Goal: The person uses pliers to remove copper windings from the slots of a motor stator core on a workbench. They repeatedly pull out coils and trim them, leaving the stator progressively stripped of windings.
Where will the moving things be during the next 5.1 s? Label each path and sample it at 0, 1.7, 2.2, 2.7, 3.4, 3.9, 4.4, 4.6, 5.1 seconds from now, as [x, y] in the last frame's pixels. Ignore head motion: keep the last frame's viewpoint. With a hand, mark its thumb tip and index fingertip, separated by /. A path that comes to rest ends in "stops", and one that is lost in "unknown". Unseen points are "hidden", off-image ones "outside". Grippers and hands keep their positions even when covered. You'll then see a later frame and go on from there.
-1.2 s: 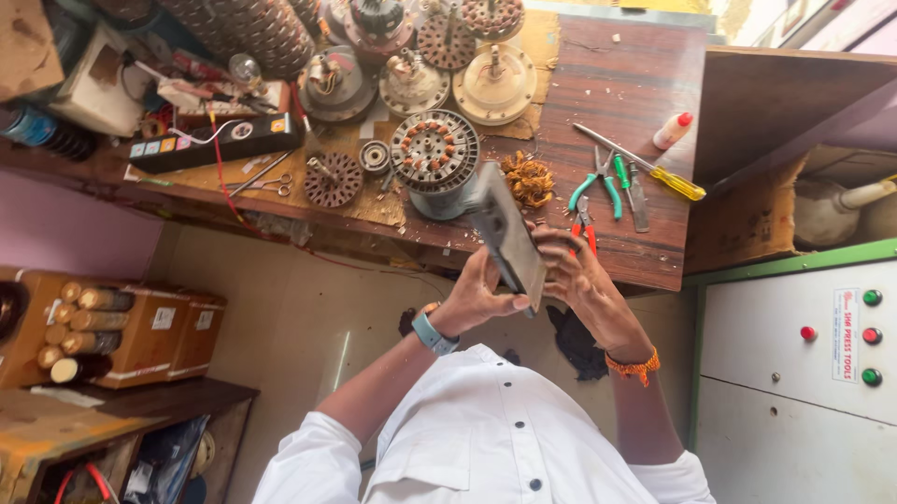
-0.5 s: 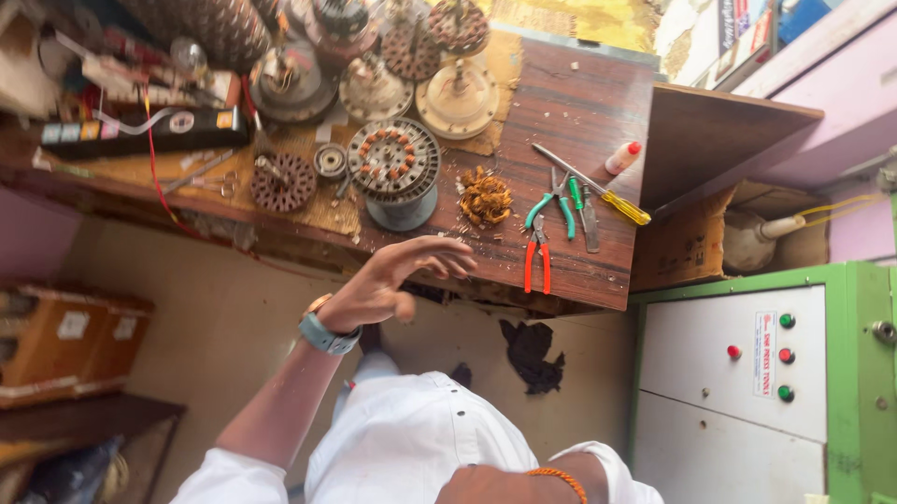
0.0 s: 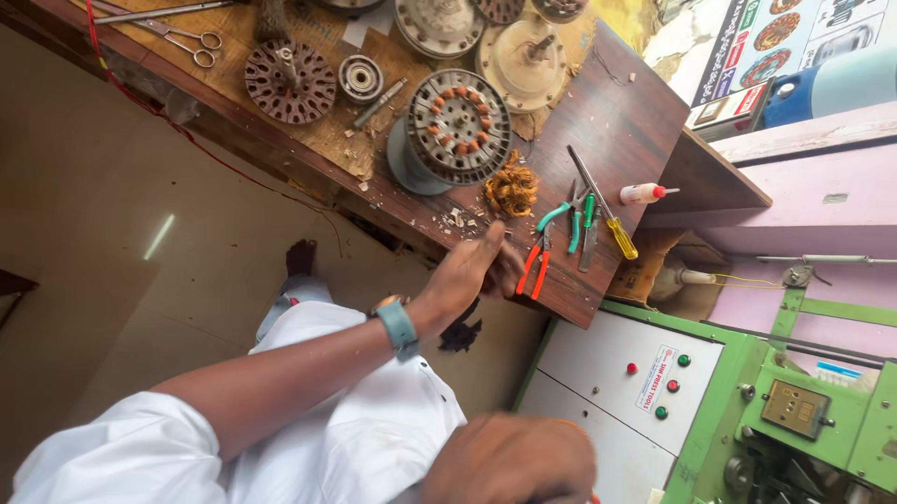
red-handled cutting pliers: [538, 258] [546, 219] [483, 195] [482, 199] [475, 197] [477, 195] [484, 190] [483, 193] [478, 204]
stator core with copper windings: [458, 125] [458, 125] [461, 133] [464, 144] [462, 142] [456, 126] [456, 126] [456, 126] [463, 128]
left hand: [493, 228]/[514, 273] [509, 192]/[491, 209] [486, 60]/[469, 66] [502, 110]/[497, 97] [499, 108]/[492, 99] [420, 142]/[406, 144] [471, 264]/[470, 265] [459, 217]/[450, 231] [461, 64]/[447, 66]
right hand: outside [556, 234]/[555, 212] [508, 206]/[494, 192] [499, 194]/[509, 181] [495, 194]/[507, 169] [521, 225]/[510, 176] [499, 204]/[469, 200] [503, 198]/[465, 211] [482, 216]/[461, 218]

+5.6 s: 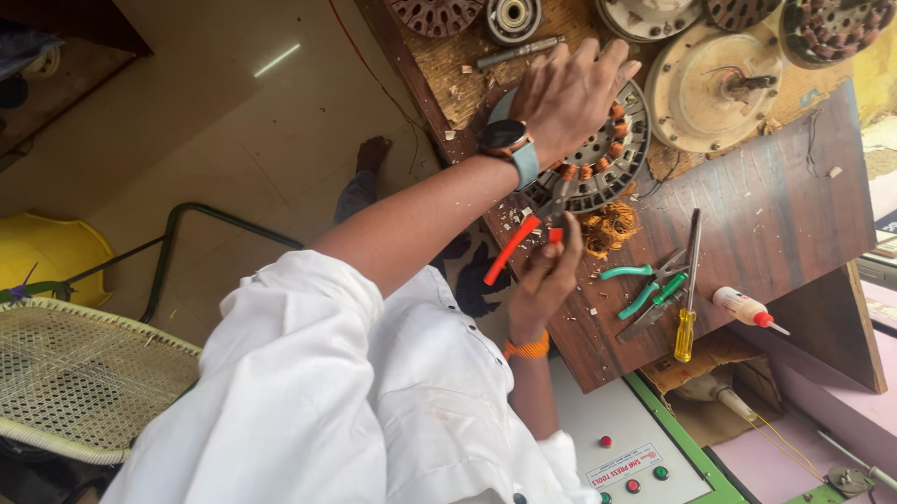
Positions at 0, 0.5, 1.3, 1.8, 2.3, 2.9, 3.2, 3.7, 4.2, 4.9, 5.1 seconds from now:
red-handled cutting pliers: [544, 225] [547, 232] [551, 238] [545, 233] [545, 232] [550, 233] [564, 235] [562, 220] [561, 226] [559, 220] [556, 218]
left hand: [630, 69]/[615, 51] [621, 81]/[611, 49] [629, 87]/[611, 70] [630, 86]/[617, 61] [636, 83]/[615, 62] [501, 185]/[500, 228] [520, 226]/[528, 249] [533, 221]/[511, 254] [628, 46]/[617, 53] [636, 147]/[652, 94] [637, 149]/[655, 97]
right hand: [552, 240]/[570, 213] [557, 247]/[574, 212] [561, 259]/[565, 231] [550, 250]/[565, 236] [553, 248]/[564, 233] [564, 251]/[562, 241] [575, 250]/[581, 232] [578, 241]/[584, 223] [583, 253]/[578, 230] [576, 242]/[584, 219] [553, 239]/[565, 226]

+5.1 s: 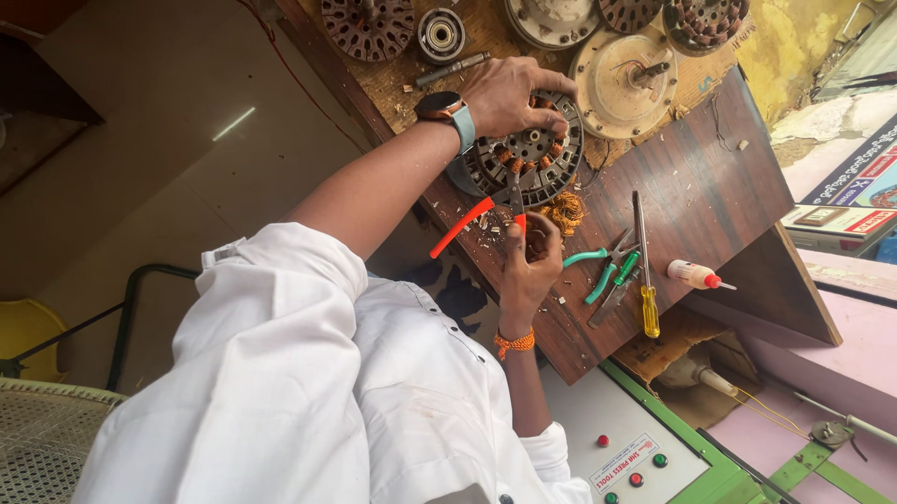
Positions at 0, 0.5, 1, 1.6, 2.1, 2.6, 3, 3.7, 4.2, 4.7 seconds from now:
red-handled cutting pliers: [507, 207] [498, 210] [503, 215] [516, 232] [598, 282] [562, 246] [538, 246] [521, 214] stops
left hand: [566, 134]/[573, 89] [568, 151]/[578, 111] [570, 150]/[582, 111] [571, 148]/[582, 107] [601, 214]/[577, 213] [552, 250]/[549, 295] [514, 222]/[468, 247] [574, 110]/[570, 88] [573, 126]/[572, 94] [573, 124]/[571, 98]
right hand: [507, 225]/[517, 214] [483, 244]/[458, 209] [493, 238]/[477, 220] [499, 242]/[504, 248] [609, 313]/[607, 283] [567, 259]/[573, 238] [556, 266]/[551, 248] [545, 238]/[527, 232] [539, 232]/[549, 210] [538, 226]/[541, 207]

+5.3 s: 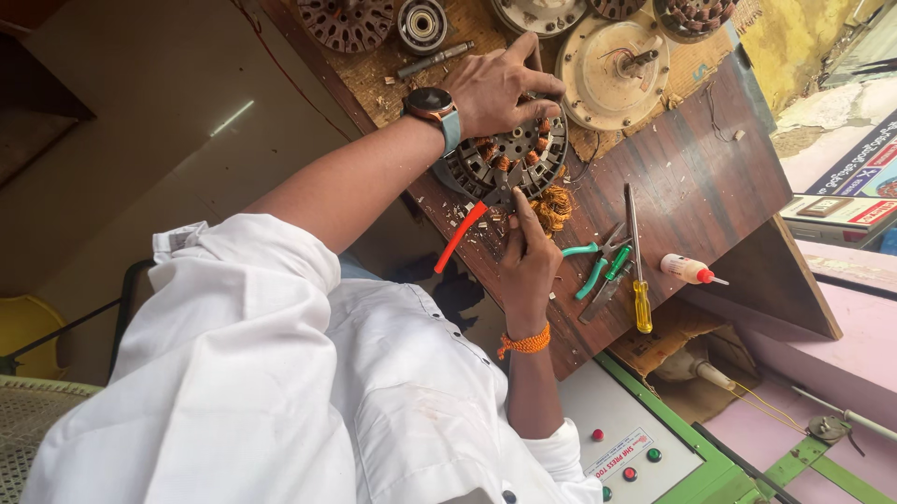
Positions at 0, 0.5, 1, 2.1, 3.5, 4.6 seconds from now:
red-handled cutting pliers: [502, 207] [490, 214] [493, 215] [572, 275] [513, 206] [511, 208]
stator core with copper windings: [510, 143] [512, 150] [513, 148] [511, 135] [520, 126] [520, 136]
left hand: [558, 119]/[560, 90] [559, 133]/[565, 110] [563, 138]/[566, 115] [576, 122]/[562, 129] [531, 61]/[526, 50] [544, 74]/[550, 71]
right hand: [518, 224]/[521, 188] [475, 238]/[470, 224] [477, 237]/[461, 229] [561, 284]/[551, 256] [534, 237]/[533, 209] [525, 225]/[531, 196]

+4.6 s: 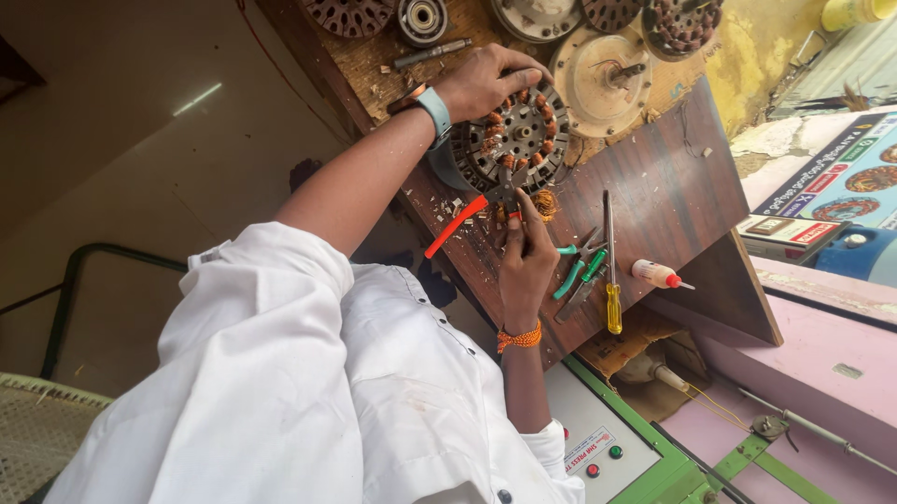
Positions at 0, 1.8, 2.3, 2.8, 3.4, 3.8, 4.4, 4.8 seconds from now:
red-handled cutting pliers: [502, 204] [500, 208] [506, 212] [498, 206] [488, 214] [491, 215] [495, 216] [495, 223]
left hand: [541, 77]/[546, 75] [543, 71]/[526, 58] [542, 76]/[536, 61] [544, 76]/[537, 66] [549, 91]/[549, 85] stops
right hand: [515, 221]/[522, 193] [497, 225]/[484, 214] [514, 228]/[522, 197] [503, 214]/[525, 190] [484, 228]/[444, 220] [493, 221]/[458, 237] [495, 220]/[461, 242] [478, 222]/[471, 240]

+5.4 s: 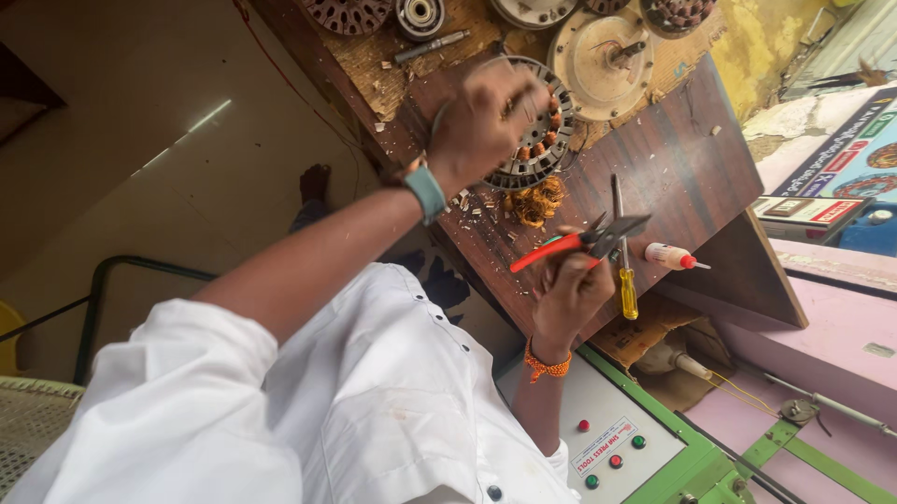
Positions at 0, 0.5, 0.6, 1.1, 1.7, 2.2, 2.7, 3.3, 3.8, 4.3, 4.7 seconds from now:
red-handled cutting pliers: [590, 245] [561, 247] [556, 245] [503, 201] [510, 184] [505, 187] [499, 193] [496, 197] [503, 198] [496, 198] [507, 195]
left hand: [542, 97]/[532, 100] [519, 246]/[481, 280] [511, 235]/[478, 269] [453, 62]/[438, 94] [528, 79]/[538, 62] [473, 41]/[475, 12] [439, 251]/[432, 246] [465, 162]/[450, 152] [493, 155]/[506, 140] [484, 142]/[502, 145] [490, 154]/[497, 134]
right hand: [579, 258]/[554, 232] [569, 255]/[559, 255] [564, 265]/[567, 246] [518, 229]/[520, 203] [524, 205]/[527, 181] [512, 210]/[510, 209] [516, 204]/[452, 209] [503, 205]/[469, 192] [511, 207]/[483, 207] [508, 193]/[471, 220] [490, 197]/[496, 217]

